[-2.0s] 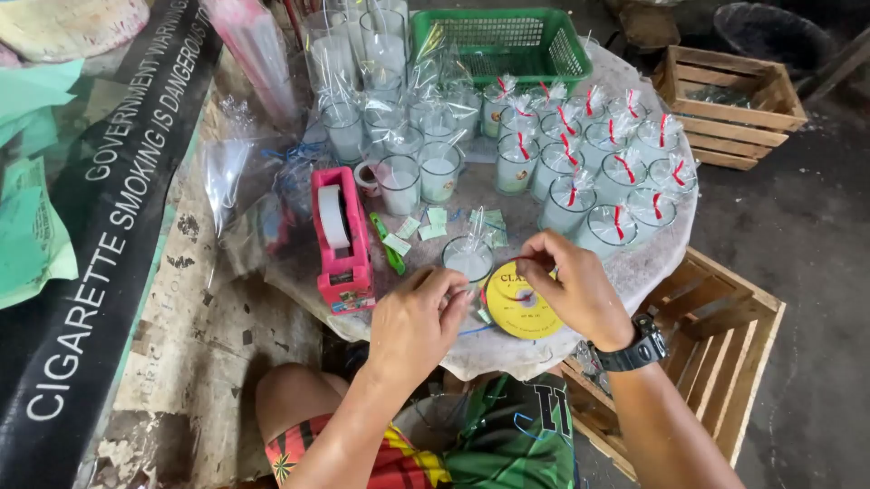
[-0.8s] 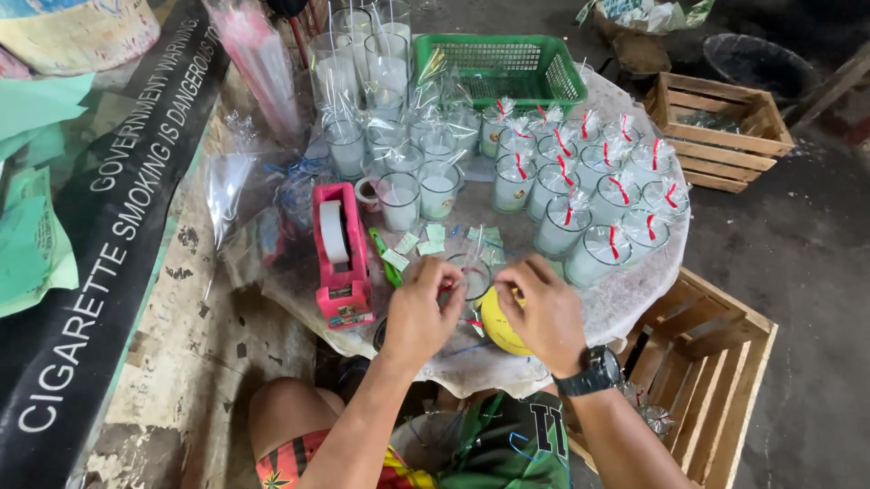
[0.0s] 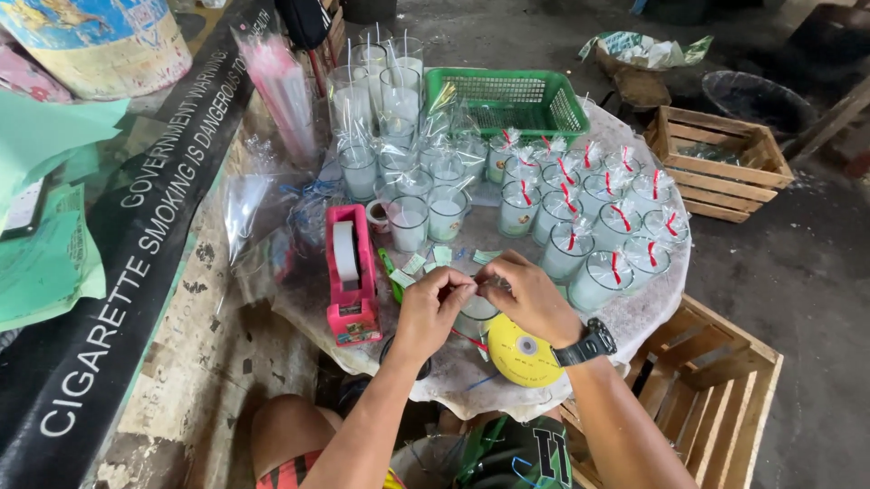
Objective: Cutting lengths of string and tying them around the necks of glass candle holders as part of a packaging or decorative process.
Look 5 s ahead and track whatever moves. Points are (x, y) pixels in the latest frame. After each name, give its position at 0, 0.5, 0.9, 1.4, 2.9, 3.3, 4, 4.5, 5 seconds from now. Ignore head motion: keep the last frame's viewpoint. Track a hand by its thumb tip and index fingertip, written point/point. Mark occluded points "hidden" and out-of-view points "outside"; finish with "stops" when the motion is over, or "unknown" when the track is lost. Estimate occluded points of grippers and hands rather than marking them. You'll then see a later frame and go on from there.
glass candle in clear wrap: (474, 310) (474, 310) (474, 310) (474, 310) (451, 295) (457, 298) stops
black-handled scissors: (406, 356) (406, 356) (406, 356) (406, 356) (406, 356) (413, 351) (423, 344) (437, 397) (458, 386)
left hand: (471, 285)/(472, 286) (477, 272)/(463, 272) (468, 283)/(465, 286) (459, 276)/(460, 280) (465, 315)/(452, 332) (472, 321)/(463, 329) (416, 350)/(411, 340) (440, 430)/(454, 396) (473, 429)/(464, 397)
right hand: (489, 288)/(483, 282) (488, 285)/(485, 289) (492, 277)/(487, 280) (480, 282)/(477, 281) (465, 276)/(448, 271) (465, 272)/(453, 275) (467, 321)/(493, 270) (493, 308)/(495, 310) (496, 307)/(495, 306)

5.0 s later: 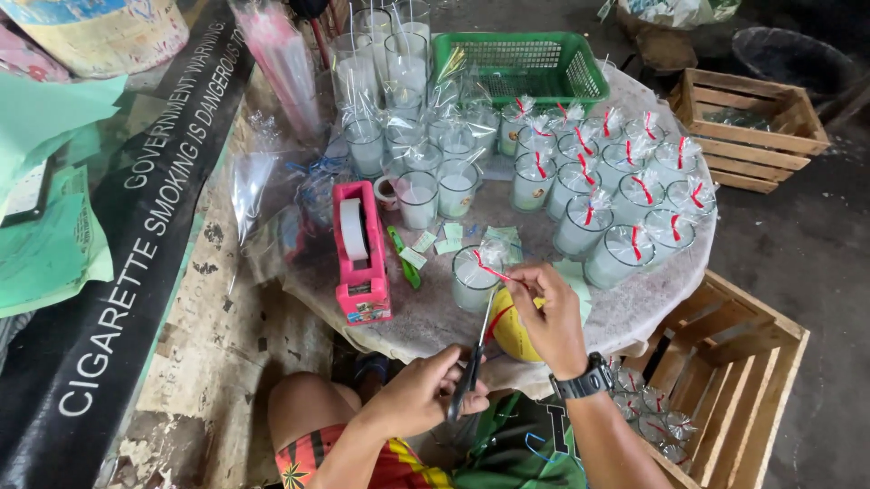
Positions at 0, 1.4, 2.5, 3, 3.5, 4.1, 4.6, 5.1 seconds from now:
glass candle in clear wrap: (476, 278) (476, 278) (482, 277) (487, 272) (514, 138) (498, 157) stops
glass candle in clear wrap: (480, 129) (480, 129) (480, 129) (480, 129) (480, 129) (480, 129) (481, 120) (518, 134)
black-handled scissors: (473, 364) (405, 258) (448, 238) (443, 278) (453, 288) (454, 299) (453, 297) (451, 290)
red ribbon piece: (489, 269) (487, 267) (487, 267) (495, 260) (526, 122) (505, 142) stops
left hand: (488, 406)/(479, 375) (372, 277)/(392, 248) (417, 248)/(429, 245) (459, 312)/(431, 291) (470, 316)/(443, 289) (464, 319)/(446, 289) (463, 313)/(446, 285) (457, 316)/(439, 286)
right hand: (512, 284)/(510, 283) (497, 255)/(486, 235) (500, 227)/(498, 222) (473, 295)/(487, 237) (503, 152)/(524, 103) (501, 133)/(498, 104) (481, 100)/(488, 103) unknown

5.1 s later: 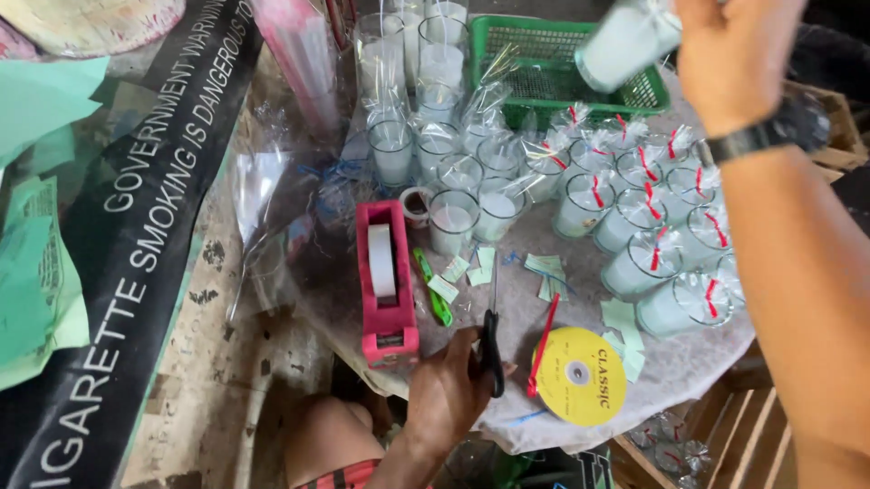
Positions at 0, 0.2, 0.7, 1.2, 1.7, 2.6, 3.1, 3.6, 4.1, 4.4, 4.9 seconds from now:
glass candle in clear wrap: (586, 157) (632, 182) (542, 308) (538, 313) (538, 313) (538, 313) (538, 313) (538, 313) (522, 330) (526, 339) (526, 339)
black-handled scissors: (491, 334) (477, 341) (474, 361) stops
blue string piece: hidden hidden hidden hidden hidden (581, 265) (671, 324) (526, 311) (501, 314) (512, 348) (421, 270)
left hand: (500, 368)/(479, 331) (457, 359)/(460, 329) (342, 294)/(330, 298) (306, 163)/(318, 165) (293, 75)/(293, 86) (596, 218)/(553, 222) (698, 376)/(683, 375) (535, 320)/(556, 296) (525, 301)/(516, 307) (517, 319)/(505, 329) (446, 289)/(483, 293)

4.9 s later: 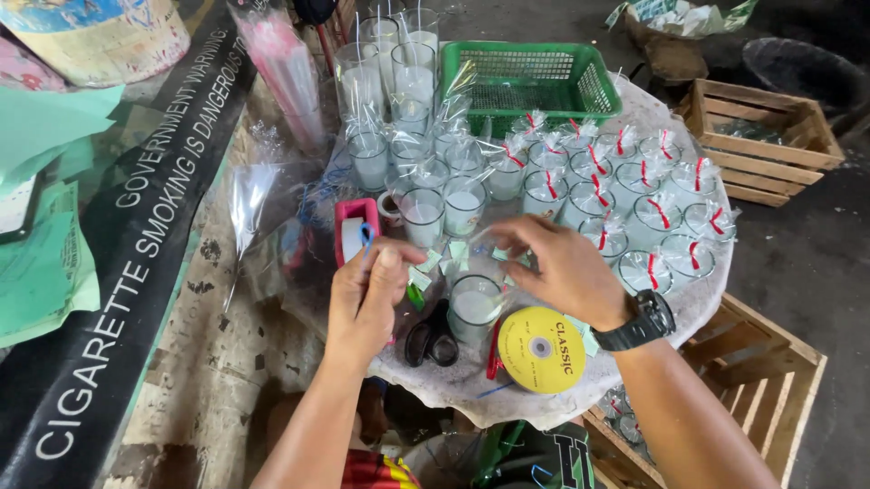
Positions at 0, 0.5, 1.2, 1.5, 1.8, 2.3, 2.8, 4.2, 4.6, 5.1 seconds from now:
blue string piece: (367, 239) (379, 339) (427, 330) (430, 318) (436, 314) (424, 314) (424, 326) (433, 321) (441, 331) (439, 330)
left hand: (387, 254)/(422, 259) (409, 296)/(446, 281) (476, 317)/(464, 270) (471, 299)/(468, 285) (473, 294)/(465, 297) (467, 291)/(467, 293) (473, 300)/(470, 281) (477, 292)/(478, 293) (480, 304)/(476, 295) (479, 300)/(480, 293)
right hand: (507, 263)/(493, 229) (481, 336)/(480, 265) (480, 294)/(484, 274) (479, 279)/(490, 285) (478, 286)/(484, 282) (555, 258)/(539, 252) (498, 300)/(486, 281) (494, 313)/(493, 294) (500, 291)/(490, 296) (497, 304)/(495, 312)

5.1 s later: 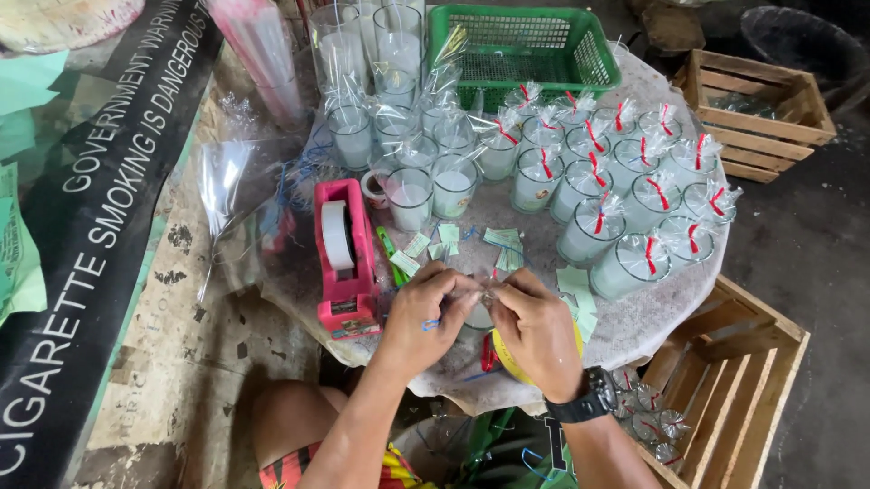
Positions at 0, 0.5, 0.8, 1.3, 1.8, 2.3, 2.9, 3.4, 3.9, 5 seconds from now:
glass candle in clear wrap: (478, 306) (479, 310) (475, 311) (461, 314) (463, 317) (491, 362) (504, 417) (534, 376) (471, 388) (476, 398)
blue string piece: (430, 325) (440, 328) (444, 307) (413, 306) (410, 316) (431, 293) (457, 337) (471, 323) (487, 307) (504, 308)
left hand: (472, 293)/(473, 285) (469, 303)/(468, 298) (467, 297)/(463, 290) (460, 293)/(460, 288) (457, 292)/(465, 292) (438, 276)/(430, 267) (445, 341)/(448, 326) (379, 253)/(370, 272) (489, 315)/(471, 313) (470, 301)/(460, 300)
right hand: (492, 296)/(489, 304) (488, 302)/(489, 303) (491, 294)/(491, 305) (474, 298)/(471, 291) (477, 290)/(468, 285) (495, 341)/(489, 339) (535, 379)/(508, 369) (542, 358)/(530, 352) (486, 355)/(475, 347) (495, 366)/(470, 356)

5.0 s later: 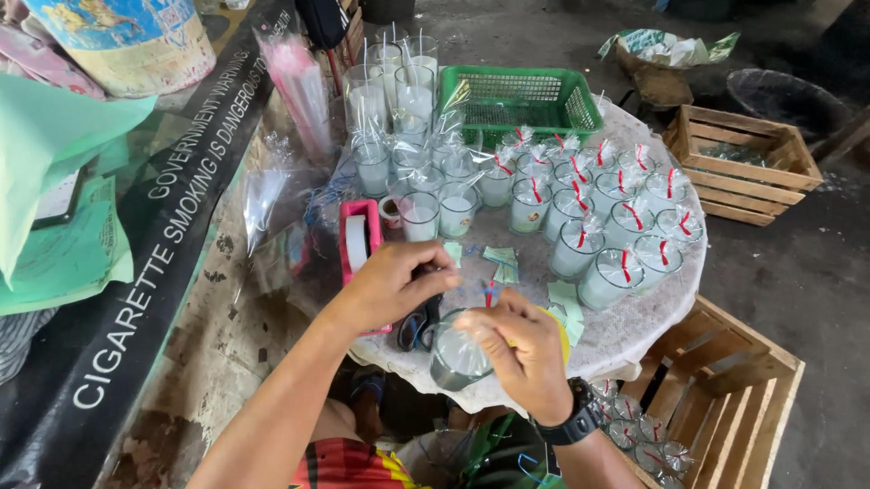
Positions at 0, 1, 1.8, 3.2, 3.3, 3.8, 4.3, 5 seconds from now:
glass candle in clear wrap: (461, 352) (444, 364) (483, 390) (471, 304) (469, 303) (467, 303) stops
blue string piece: (487, 288) (474, 291) hidden (437, 283) (432, 284) (460, 305) (460, 302) (464, 280)
left hand: (459, 281)/(452, 282) (464, 294)/(457, 274) (456, 270)/(464, 273) (422, 282)/(433, 299) (416, 279)/(426, 295) (440, 307)/(444, 334) (452, 328)/(451, 343) (445, 279)/(438, 282)
right hand: (476, 325)/(457, 321) (450, 333)/(436, 334) (522, 314)/(504, 328) (483, 272)/(474, 277) (480, 276)/(474, 282) (472, 279)/(473, 290) (487, 284)/(480, 272) (472, 285)/(475, 299)

